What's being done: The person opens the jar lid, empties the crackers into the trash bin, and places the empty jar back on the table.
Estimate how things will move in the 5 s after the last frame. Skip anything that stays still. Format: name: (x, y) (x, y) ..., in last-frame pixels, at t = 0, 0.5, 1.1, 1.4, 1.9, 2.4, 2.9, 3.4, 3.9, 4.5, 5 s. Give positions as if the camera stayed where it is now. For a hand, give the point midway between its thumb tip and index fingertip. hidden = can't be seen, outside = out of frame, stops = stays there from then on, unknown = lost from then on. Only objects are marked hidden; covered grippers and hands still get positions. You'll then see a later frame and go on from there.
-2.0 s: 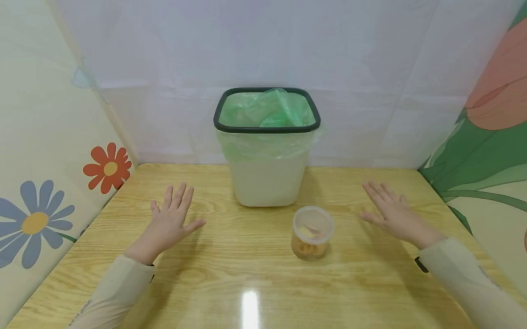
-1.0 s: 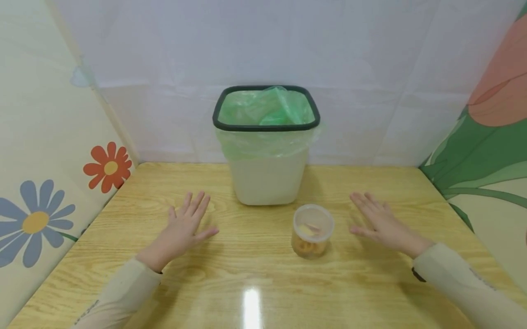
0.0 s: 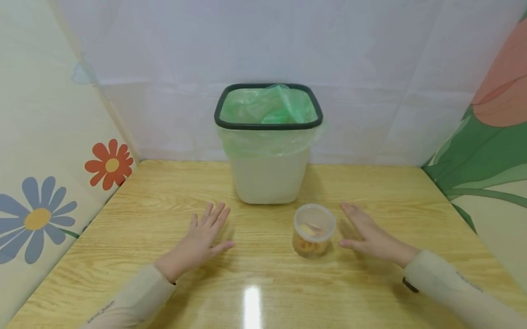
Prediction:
left hand: (223, 225) (233, 228) (238, 229) (243, 229) (250, 229) (258, 230) (266, 230) (272, 225) (276, 224) (291, 222) unknown
right hand: (332, 223) (329, 224) (324, 229) (316, 231) (314, 231) (314, 230) (312, 232) (312, 232) (311, 231) stops

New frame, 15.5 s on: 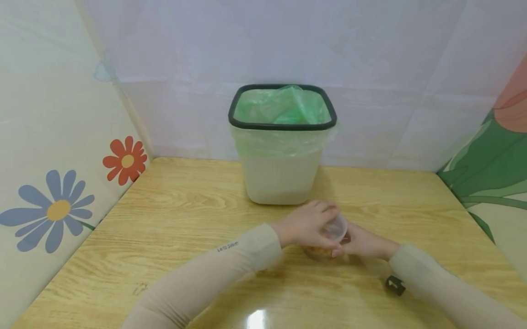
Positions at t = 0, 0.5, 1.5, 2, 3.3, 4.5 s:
round translucent jar lid: (328, 226) (327, 225) (327, 225) (327, 223) (308, 219) (286, 221)
left hand: (330, 227) (330, 227) (331, 226) (331, 225) (312, 218) (289, 219)

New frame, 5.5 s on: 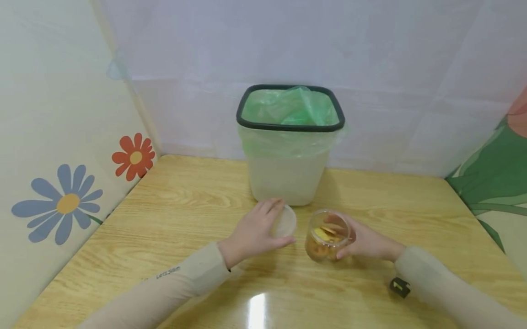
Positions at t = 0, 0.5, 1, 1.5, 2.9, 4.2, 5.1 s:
round translucent jar lid: (278, 222) (273, 224) (272, 228) (271, 231) (266, 240) stops
left hand: (281, 220) (275, 223) (274, 228) (273, 231) (268, 239) (270, 246) (263, 243)

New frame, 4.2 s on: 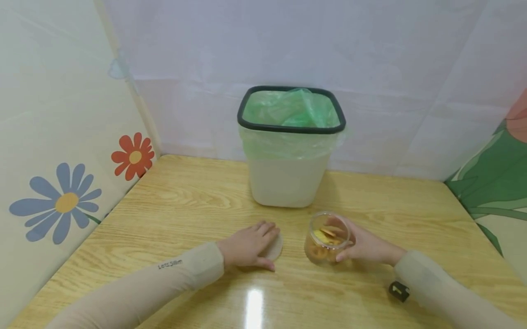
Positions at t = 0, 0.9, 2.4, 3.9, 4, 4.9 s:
clear plastic jar of crackers: (328, 239) (327, 238) (355, 230) (378, 212) (379, 212) (384, 203)
left hand: (269, 247) (262, 245) (245, 222) (215, 172) (213, 165) (212, 130)
right hand: (322, 235) (322, 235) (347, 222) (370, 208) (372, 206) (378, 196)

